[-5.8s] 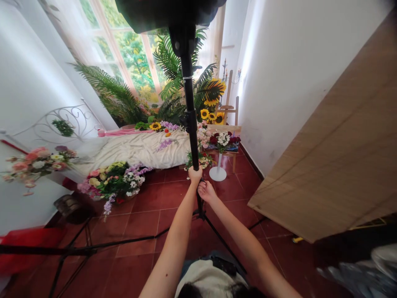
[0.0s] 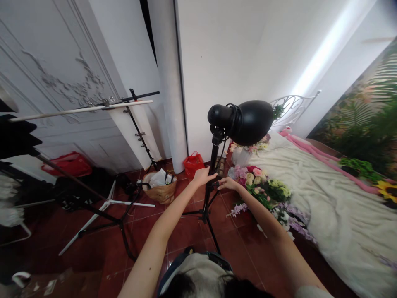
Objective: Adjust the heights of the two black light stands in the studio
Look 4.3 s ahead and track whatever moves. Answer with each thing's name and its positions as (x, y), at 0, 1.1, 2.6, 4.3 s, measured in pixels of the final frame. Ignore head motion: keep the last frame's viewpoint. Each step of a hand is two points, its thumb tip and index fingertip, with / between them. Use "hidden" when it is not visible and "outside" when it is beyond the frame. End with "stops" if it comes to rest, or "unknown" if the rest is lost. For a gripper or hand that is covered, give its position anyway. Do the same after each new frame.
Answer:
black light stand with dome reflector lamp: (212, 167) (212, 166) (219, 132) (218, 132)
left hand: (218, 175)/(212, 171) (213, 172)/(212, 171) (216, 178)/(215, 180) (215, 178)/(214, 180)
right hand: (219, 189)/(216, 184) (216, 180)/(216, 175) (209, 142)/(212, 137) (218, 179)/(217, 183)

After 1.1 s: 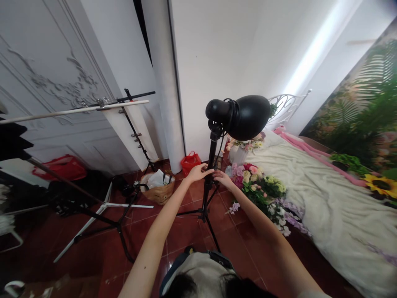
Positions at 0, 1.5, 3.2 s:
black light stand with dome reflector lamp: (210, 164) (216, 130) (215, 130)
left hand: (211, 169)/(210, 169) (214, 175)/(213, 178) (214, 176)/(212, 178)
right hand: (214, 178)/(214, 173) (207, 139)/(210, 134) (216, 176)/(215, 180)

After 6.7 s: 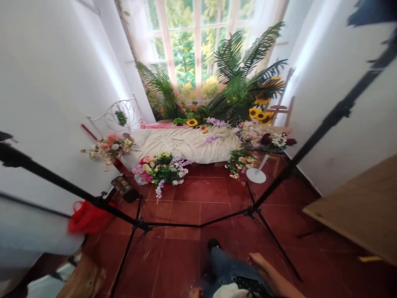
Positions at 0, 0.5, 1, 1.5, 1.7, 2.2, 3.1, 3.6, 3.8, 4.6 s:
black light stand with boxy LED video light: (323, 129) (323, 129) (323, 129) (327, 114) (327, 115) (315, 138) (308, 151) stops

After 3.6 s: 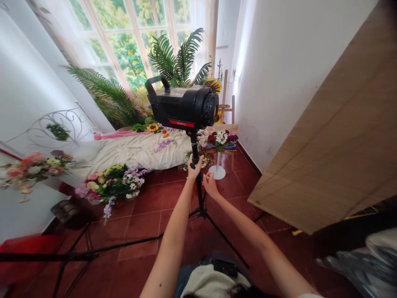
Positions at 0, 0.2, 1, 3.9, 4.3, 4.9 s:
black light stand with dome reflector lamp: (28, 257) (28, 257) (28, 257) (28, 257) outside outside
left hand: (202, 157)/(200, 159) (202, 157)/(200, 159) (202, 157)/(200, 159) outside outside outside
right hand: (204, 176)/(207, 177) (204, 176)/(206, 177) (203, 179)/(207, 178) outside outside outside

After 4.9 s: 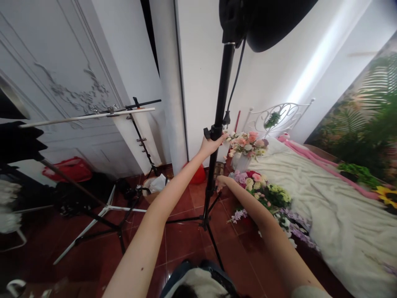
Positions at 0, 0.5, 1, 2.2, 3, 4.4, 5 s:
black light stand with dome reflector lamp: (216, 135) (216, 135) (216, 135) (217, 135) (217, 134) (212, 168) (211, 176)
left hand: (228, 135)/(225, 137) (228, 136)/(224, 136) (228, 135)/(225, 135) (227, 136)/(225, 135) (227, 136)/(225, 135) (219, 169)/(217, 170) (217, 180)/(216, 179)

